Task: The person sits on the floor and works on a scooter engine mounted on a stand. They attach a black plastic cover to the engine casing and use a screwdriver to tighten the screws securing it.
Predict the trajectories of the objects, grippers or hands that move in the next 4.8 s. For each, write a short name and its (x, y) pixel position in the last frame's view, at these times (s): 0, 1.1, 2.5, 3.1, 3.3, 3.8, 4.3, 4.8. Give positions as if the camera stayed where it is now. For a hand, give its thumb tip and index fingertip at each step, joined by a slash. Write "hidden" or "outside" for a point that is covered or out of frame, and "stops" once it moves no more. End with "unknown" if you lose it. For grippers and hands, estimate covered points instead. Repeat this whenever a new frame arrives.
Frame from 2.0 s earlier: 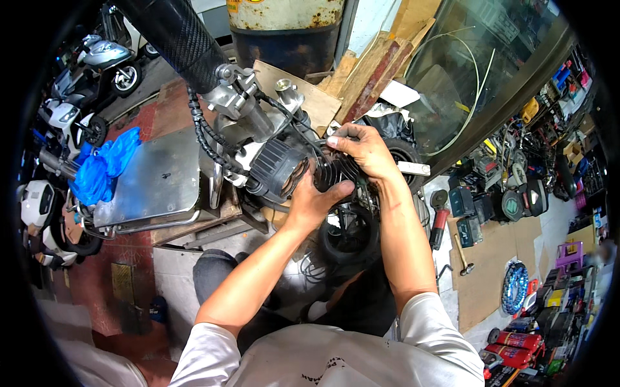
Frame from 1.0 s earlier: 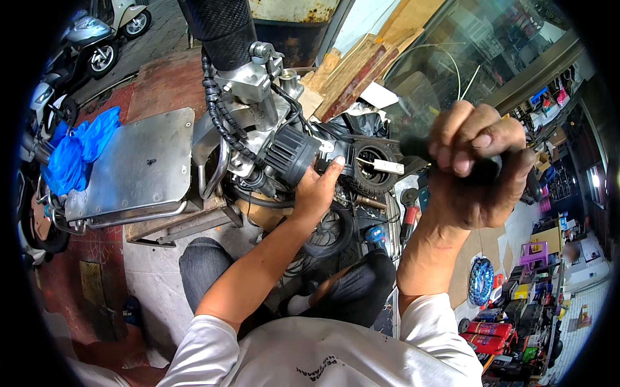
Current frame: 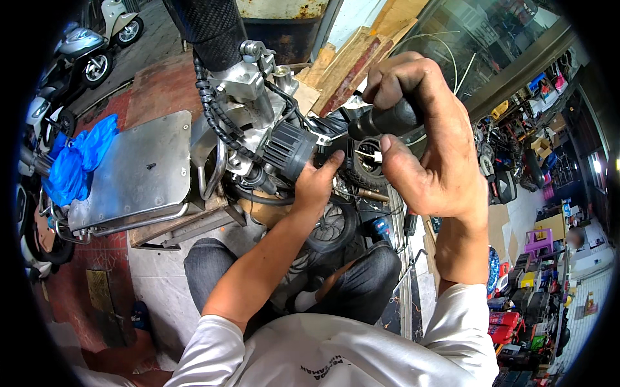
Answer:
black finned lamp housing: (336, 155) (344, 143) (344, 121) (342, 117) (342, 118) (346, 117) (353, 112) (351, 113)
green-handled screwdriver: (373, 123) (371, 111) (366, 182) (348, 152) (344, 151) (334, 152) (330, 153) (349, 167)
left hand: (340, 151)/(330, 135) (324, 136)/(328, 137) (329, 110)/(319, 104) (328, 102)/(322, 100) (327, 102)/(324, 105) (333, 108)/(329, 109) (342, 108)/(340, 107) (345, 116)/(341, 108)
right hand: (385, 139)/(390, 99) (388, 116)/(378, 70) (370, 219)/(378, 176) (366, 209)/(364, 163) (362, 207)/(360, 164) (348, 206)/(347, 164) (349, 206)/(344, 168) (352, 192)/(364, 172)

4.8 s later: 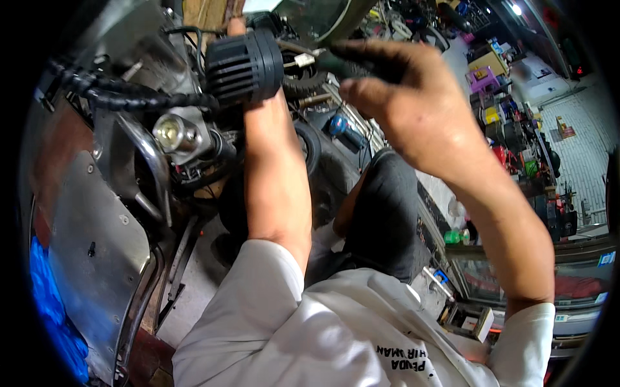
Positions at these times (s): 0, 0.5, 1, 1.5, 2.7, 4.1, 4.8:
black finned lamp housing: (264, 22) (278, 44) (264, 53) (250, 55) (283, 35) (248, 93) (271, 35)
green-handled screwdriver: (327, 61) (380, 37) (315, 26) (327, 63) hidden hidden hidden
left hand: (259, 29)/(249, 25) (232, 16)/(249, 12) (227, 19)/(251, 22) (195, 39)/(230, 29) (280, 23)/(270, 8) outside outside
right hand: (354, 87)/(345, 60) (347, 45)/(347, 46) (300, 43)/(275, 29) (330, 83)/(331, 77) (284, 53)/(276, 19) (252, 115)/(244, 73) (274, 35)/(264, 22)

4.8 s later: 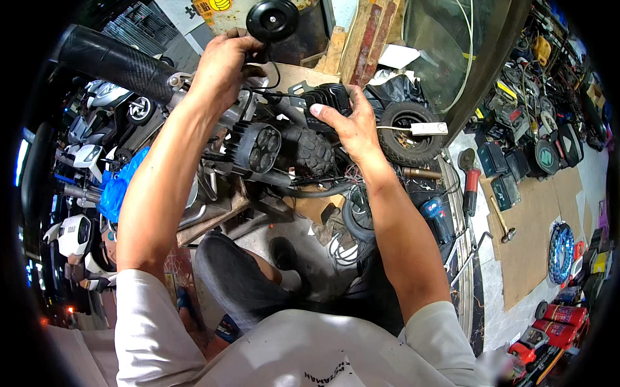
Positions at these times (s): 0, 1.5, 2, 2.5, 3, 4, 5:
black finned lamp housing: (327, 104) (314, 112) (302, 113) (297, 104) (291, 108) (292, 102) (292, 100)
round black horn: (272, 20) (258, 70) (260, 80) (261, 63) (252, 49) (255, 54) (261, 64)
left hand: (258, 40)/(264, 40) (269, 59)/(261, 59) (268, 73)/(256, 62) (266, 60)/(252, 50) (257, 41)/(244, 31) (260, 52)/(250, 40) (265, 47)/(253, 55)
right hand: (316, 107)/(334, 88) (298, 135)/(321, 92) (291, 135)/(303, 93) (285, 125)/(294, 86) (283, 121)/(286, 96) (286, 117)/(291, 85) (285, 117)/(292, 83)

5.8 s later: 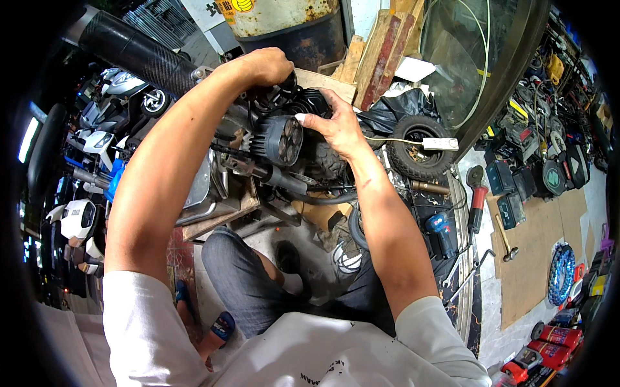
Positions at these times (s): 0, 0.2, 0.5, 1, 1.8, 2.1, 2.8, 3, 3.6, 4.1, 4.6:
black finned lamp housing: (310, 104) (315, 104) (312, 105) (310, 101) (309, 102) (309, 105) (321, 121) (324, 119) (339, 97) (333, 100) (323, 101)
round black horn: (286, 81) (290, 83) (290, 77) (290, 74) (285, 79) (286, 79) (292, 48) (282, 31) (286, 56) (293, 49) (289, 47)
left hand: (293, 71)/(282, 69) (295, 67)/(282, 66) (296, 63)/(279, 61) (298, 59)/(285, 70) (283, 70)/(270, 67) (281, 66)/(273, 63) (288, 34)/(283, 42) (285, 17)/(288, 30) (295, 52)/(287, 56) (304, 37)/(292, 47) (296, 34)/(282, 44)
right hand: (297, 120)/(313, 89) (299, 120)/(318, 87) (300, 122)/(318, 87) (305, 116)/(319, 83) (300, 116)/(316, 87) (301, 119)/(314, 88) (310, 135)/(326, 104) (310, 133)/(327, 104) (324, 108)/(344, 83) (318, 115)/(337, 85) (309, 117)/(327, 85)

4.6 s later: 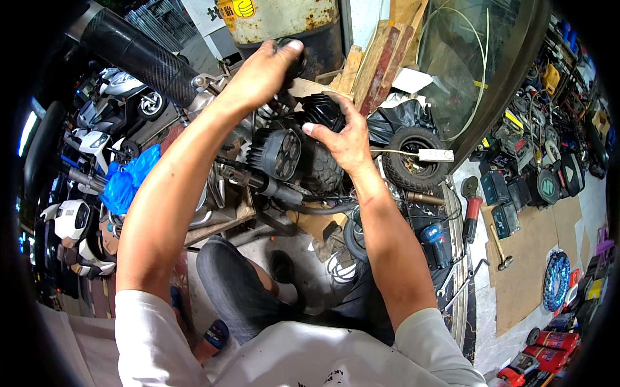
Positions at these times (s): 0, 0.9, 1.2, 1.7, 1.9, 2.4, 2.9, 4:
black finned lamp housing: (322, 112) (308, 121) (300, 143) (301, 157) hidden hidden hidden (304, 146)
round black horn: (291, 57) (276, 85) (256, 102) hidden hidden hidden hidden (280, 95)
left hand: (298, 43)/(283, 53) (288, 89)/(271, 82) (261, 106)/(260, 101) (289, 109)/(279, 96) (309, 111)/(292, 106) (307, 125)/(293, 109) (316, 113)/(283, 106) (297, 105)/(271, 97)
right hand: (308, 128)/(327, 96) (294, 136)/(313, 101) (287, 158)/(313, 120) (294, 157)/(314, 116) (316, 170)/(333, 128) (309, 244)/(306, 232) (188, 180)/(193, 177) (243, 264)/(243, 250)

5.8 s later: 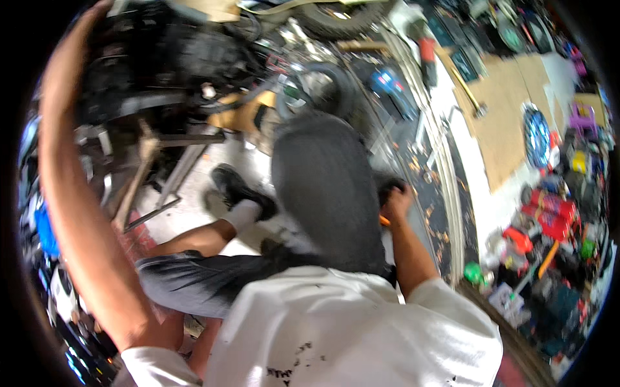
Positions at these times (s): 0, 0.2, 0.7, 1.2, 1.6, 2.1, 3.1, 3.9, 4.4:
round black horn: hidden (105, 9) (109, 1) (92, 14) (92, 13) (93, 17) hidden (100, 7) (99, 8)
hex key set with orange holder: (387, 208) (391, 192) (387, 166) (382, 167) (371, 171) (375, 183) (413, 152) stops
left hand: (104, 17)/(99, 7) outside/(104, 12) outside/(103, 13) (98, 7)/(99, 9) (96, 9)/(97, 8) unknown
right hand: (395, 188)/(397, 185) (415, 164)/(411, 164) (408, 148)/(406, 148) (398, 152)/(402, 152) (377, 162)/(375, 159) (404, 163)/(402, 158) (443, 143)/(443, 139) (448, 144)/(448, 142) (442, 142)/(443, 141)

